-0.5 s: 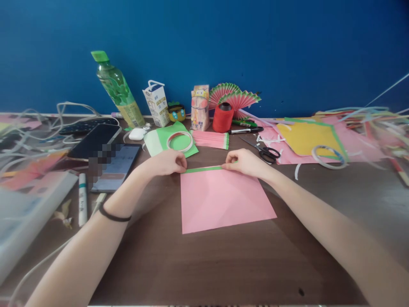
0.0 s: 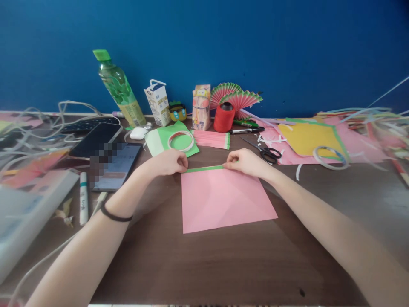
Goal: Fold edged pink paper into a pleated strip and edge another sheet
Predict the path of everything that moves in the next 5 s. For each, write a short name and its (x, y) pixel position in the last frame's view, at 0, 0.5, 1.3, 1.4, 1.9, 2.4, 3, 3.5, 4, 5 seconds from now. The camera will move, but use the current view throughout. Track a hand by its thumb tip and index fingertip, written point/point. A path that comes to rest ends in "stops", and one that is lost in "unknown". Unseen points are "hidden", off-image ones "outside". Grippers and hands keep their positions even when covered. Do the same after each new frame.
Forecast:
left hand: (184, 171)/(184, 171) (184, 171)/(184, 171) (184, 171)/(185, 171) (184, 171)/(184, 171) (182, 171)/(180, 170) (199, 163)/(203, 162) (214, 184)/(214, 165) (215, 184)/(215, 166) unknown

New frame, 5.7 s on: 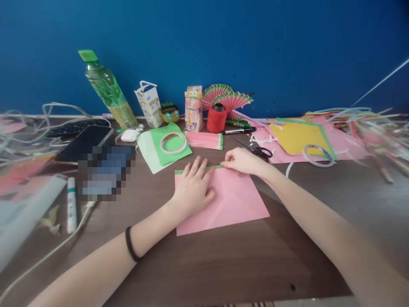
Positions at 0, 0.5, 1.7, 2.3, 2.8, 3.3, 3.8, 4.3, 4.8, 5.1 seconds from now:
right hand: (222, 164)/(229, 168) (222, 166)/(229, 169) (228, 166)/(235, 168) (228, 166)/(236, 167) (230, 165)/(237, 168) (229, 166)/(238, 167) (234, 166)/(241, 167) (235, 166)/(242, 166) (238, 165)/(244, 166) (240, 165)/(247, 165)

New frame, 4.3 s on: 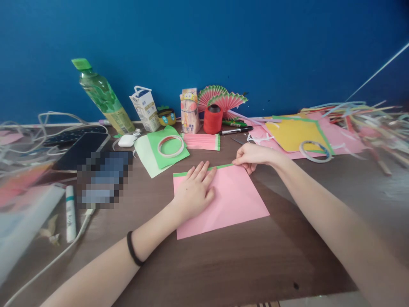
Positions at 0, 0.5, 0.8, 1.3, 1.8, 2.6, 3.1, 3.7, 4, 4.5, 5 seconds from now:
pale green paper sheet: (146, 156) (146, 156) (146, 156) (146, 156) (146, 156) (146, 156) (146, 156) (146, 156) (146, 156) (142, 146) (151, 144)
bright green paper strip: (212, 168) (212, 168) (212, 168) (212, 168) (212, 168) (201, 166) stops
right hand: (234, 166)/(241, 166) (236, 165)/(242, 166) (238, 165)/(245, 165) (244, 163)/(252, 163) (223, 165)/(235, 164) (225, 158)/(240, 162) (222, 164)/(233, 168) (212, 178)/(202, 165) stops

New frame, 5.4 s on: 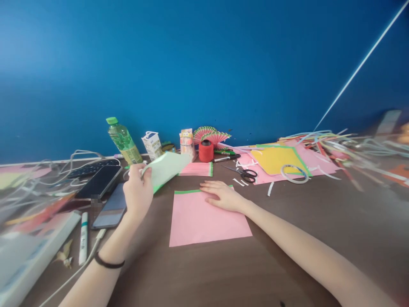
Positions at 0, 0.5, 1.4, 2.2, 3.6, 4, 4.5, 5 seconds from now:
pale green paper sheet: (165, 169) (187, 172) (192, 162) (188, 162) (192, 164) (192, 165) (193, 165) (198, 167)
black scissors: (245, 175) (245, 175) (244, 172) (236, 181) (230, 185) stops
left hand: (148, 170)/(145, 168) (177, 176)/(178, 176) (178, 169)/(175, 162) (171, 162)/(171, 155) (176, 164)/(175, 156) (176, 164)/(175, 156) (177, 165)/(176, 157) (182, 166)/(181, 158)
right hand: (206, 200)/(199, 190) (225, 184)/(215, 184) (254, 177)/(244, 171) (242, 188)/(234, 185) (241, 190)/(231, 189) (244, 188)/(231, 188) (245, 188)/(231, 189) (239, 190)/(230, 190)

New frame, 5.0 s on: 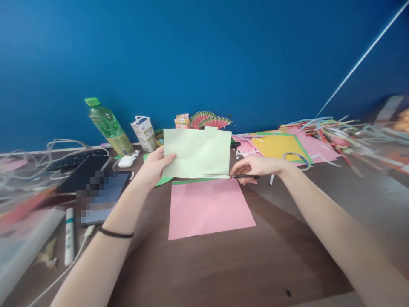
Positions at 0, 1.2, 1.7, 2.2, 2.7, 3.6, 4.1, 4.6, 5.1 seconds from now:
pale green paper sheet: (197, 153) (202, 154) (204, 155) (213, 156) stops
left hand: (178, 155)/(176, 146) (183, 155)/(180, 147) (184, 156)/(182, 148) (191, 158)/(190, 149) (192, 158)/(191, 149) (192, 159)/(191, 151) stops
right hand: (241, 180)/(231, 180) (242, 181)/(234, 184) (241, 184)/(235, 185) (238, 188)/(249, 189) (237, 188)/(246, 191) (236, 188)/(250, 186) (240, 187)/(248, 186) stops

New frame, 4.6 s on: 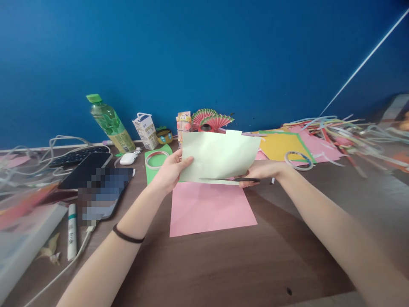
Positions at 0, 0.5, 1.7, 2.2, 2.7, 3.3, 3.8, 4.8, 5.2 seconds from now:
pale green paper sheet: (218, 156) (217, 156) (216, 151) (221, 153) (225, 157) (225, 158) (225, 159) (229, 159) (228, 157)
black scissors: (230, 179) (231, 179) (233, 177) (228, 178) (226, 182) (226, 184) (226, 184) (225, 186) hidden
pale green paper strip: hidden hidden (222, 179) (218, 179) (216, 183) (217, 186) (215, 185) (214, 188) (208, 203)
left hand: (196, 159)/(195, 150) (195, 158)/(195, 150) (194, 160)/(194, 150) (198, 161)/(198, 152) (202, 164)/(202, 151) (202, 165)/(203, 154) (202, 166)/(203, 154) (206, 167)/(206, 156) (203, 165)/(204, 158)
right hand: (241, 189)/(248, 185) (241, 187)/(248, 185) (241, 183)/(243, 186) (235, 185)/(246, 186) (227, 180)/(240, 188) (229, 191)/(236, 190) (229, 189)/(240, 188) (221, 177)/(226, 186) unknown

